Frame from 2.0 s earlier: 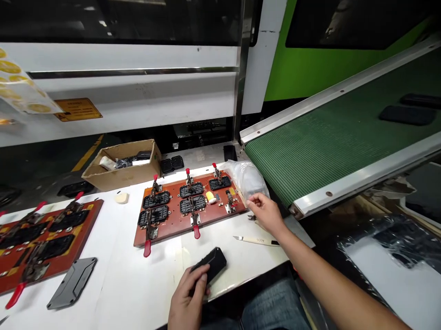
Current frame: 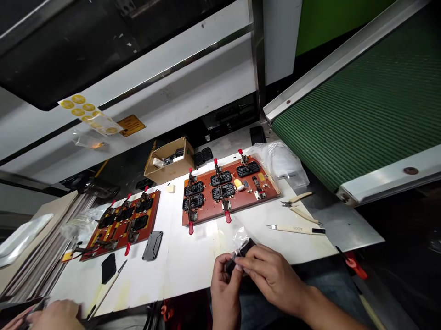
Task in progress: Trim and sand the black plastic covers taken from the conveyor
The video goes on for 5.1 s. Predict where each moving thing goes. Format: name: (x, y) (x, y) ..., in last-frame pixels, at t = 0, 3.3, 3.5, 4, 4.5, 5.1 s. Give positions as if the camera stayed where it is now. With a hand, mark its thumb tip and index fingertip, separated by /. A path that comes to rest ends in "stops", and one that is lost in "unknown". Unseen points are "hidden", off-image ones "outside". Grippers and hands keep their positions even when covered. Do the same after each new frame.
black plastic cover: hidden (208, 217) (149, 248) stops
black plastic cover: hidden hidden hidden hidden (277, 232) (234, 174)
left hand: (239, 263)/(234, 259) (184, 239)/(191, 235) (141, 254)/(151, 251) (135, 256)/(131, 258) (225, 252)/(226, 223) (232, 177)/(227, 171)

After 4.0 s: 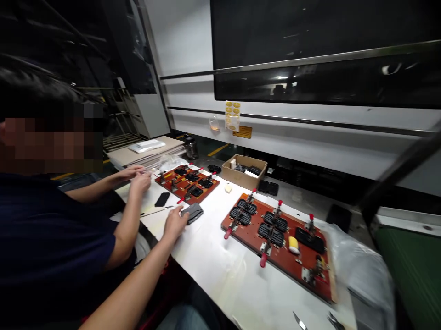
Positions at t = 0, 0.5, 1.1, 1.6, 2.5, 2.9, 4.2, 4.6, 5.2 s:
black plastic cover: hidden outside (304, 232) (319, 252) (314, 257) stops
black plastic cover: (309, 240) (309, 240) (309, 240) (309, 240) (309, 240) (309, 240) (311, 238) (298, 255) (274, 268)
cream-handled nippers: (336, 322) (336, 322) (336, 322) (336, 322) (336, 322) (336, 322) (336, 322) (339, 325) outside
yellow and white sanding sponge: (294, 245) (294, 245) hidden hidden (294, 230) (289, 231) stops
red-handled toggle clamp: (312, 273) (312, 273) (312, 273) (312, 273) (319, 270) (314, 264) (315, 280) stops
left hand: (190, 209)/(186, 207) (278, 291)/(279, 266) (300, 233)/(297, 223) (312, 242)/(306, 233) (304, 240)/(308, 232) (247, 253)/(250, 251) unknown

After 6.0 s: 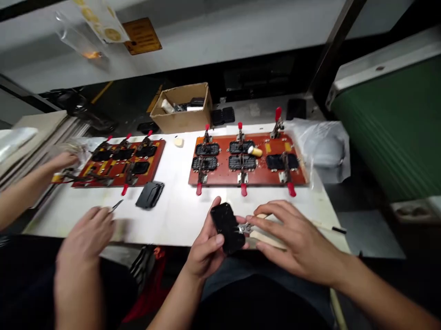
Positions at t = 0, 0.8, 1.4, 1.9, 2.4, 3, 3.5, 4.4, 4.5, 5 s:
black plastic cover: (228, 228) (214, 261) (221, 237) (224, 232) (227, 227) (240, 242) (243, 243) (247, 235) (250, 235) (241, 239)
cream-handled nippers: (260, 232) (227, 284) (309, 206) (315, 204) stops
craft knife: (325, 226) (325, 226) (325, 226) (307, 239) (281, 257) (256, 260) (260, 262) (283, 254) (282, 246) (263, 259)
left hand: (222, 235)/(217, 201) (201, 284)/(212, 228) (224, 242)/(224, 214) unknown
right hand: (258, 246)/(242, 221) (229, 299)/(233, 299) (306, 214)/(301, 201) unknown

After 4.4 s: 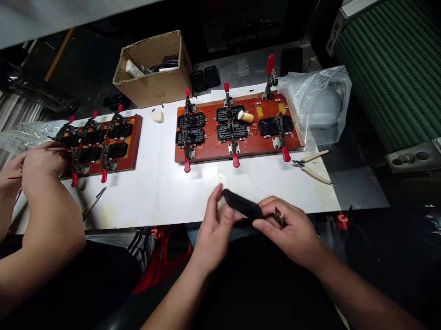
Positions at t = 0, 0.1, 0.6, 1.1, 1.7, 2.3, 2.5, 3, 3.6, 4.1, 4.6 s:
black plastic cover: (243, 204) (245, 204) (237, 210) (242, 217) (244, 225) (240, 217) (245, 208) (230, 199) (234, 198) (233, 198) (237, 197)
craft knife: (279, 216) (278, 209) (259, 224) (265, 207) (282, 186) (285, 192) stops
yellow and white sanding sponge: (245, 116) (245, 116) (245, 116) (245, 116) (245, 116) (245, 116) (245, 116) (241, 118) (244, 196) (241, 199) (250, 208)
left hand: (235, 211)/(225, 186) (247, 223)/(236, 189) (238, 226)/(240, 195) (242, 234)/(248, 202) (250, 243)/(252, 207) (249, 232)/(243, 202) (246, 221)/(236, 200) (229, 204)/(217, 183) (245, 216)/(231, 184) (243, 213)/(233, 185) (243, 212)/(233, 185)
right hand: (252, 223)/(258, 221) (252, 216)/(260, 218) (271, 229)/(250, 215) (273, 210)/(256, 198) (282, 188)/(276, 182) (265, 206)/(261, 198) (251, 205)/(247, 203) (249, 119)/(242, 115) (245, 199)/(238, 189) (248, 205)/(237, 202) (249, 204)/(237, 202)

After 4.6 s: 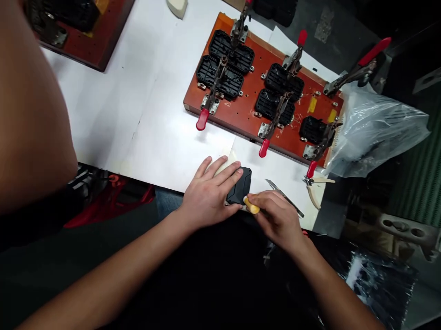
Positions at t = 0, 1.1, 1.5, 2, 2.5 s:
yellow and white sanding sponge: (252, 205) (253, 173) (249, 180) (258, 166) (303, 114)
right hand: (251, 200)/(243, 195) (248, 178)/(254, 176) (245, 178)/(252, 175) (259, 172)/(263, 170) (304, 114)/(317, 99)

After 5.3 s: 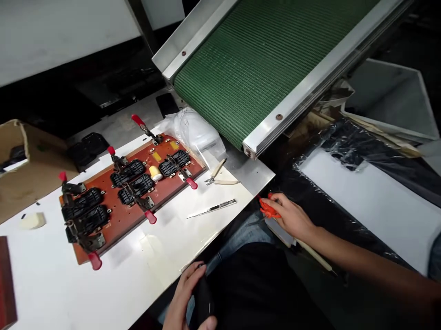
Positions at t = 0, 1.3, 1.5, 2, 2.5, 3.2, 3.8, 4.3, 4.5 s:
black plastic cover: (203, 298) (176, 248) (176, 247) (168, 250) (169, 252) (165, 257) (170, 254) (161, 254) (156, 258)
red air blow gun: (269, 209) (257, 209) stops
small clear plastic bag: hidden (201, 149) (198, 158) (173, 244) (167, 249) (174, 242) (176, 241) (175, 249) (175, 248)
left hand: (213, 314)/(204, 269) (171, 262)/(176, 248) (171, 260)/(178, 248) (167, 256)/(176, 256) (168, 261)/(175, 260) (168, 270)/(176, 268) (178, 268)/(182, 263) (167, 268)/(172, 269) (162, 270)/(167, 272)
right hand: (276, 210)/(261, 200) (206, 155)/(208, 156) (201, 160)/(206, 164) (179, 262)/(184, 264) (176, 262)/(172, 267) (174, 269)/(175, 268) (170, 267)/(177, 267) (178, 258)/(177, 243) (189, 239)/(185, 240)

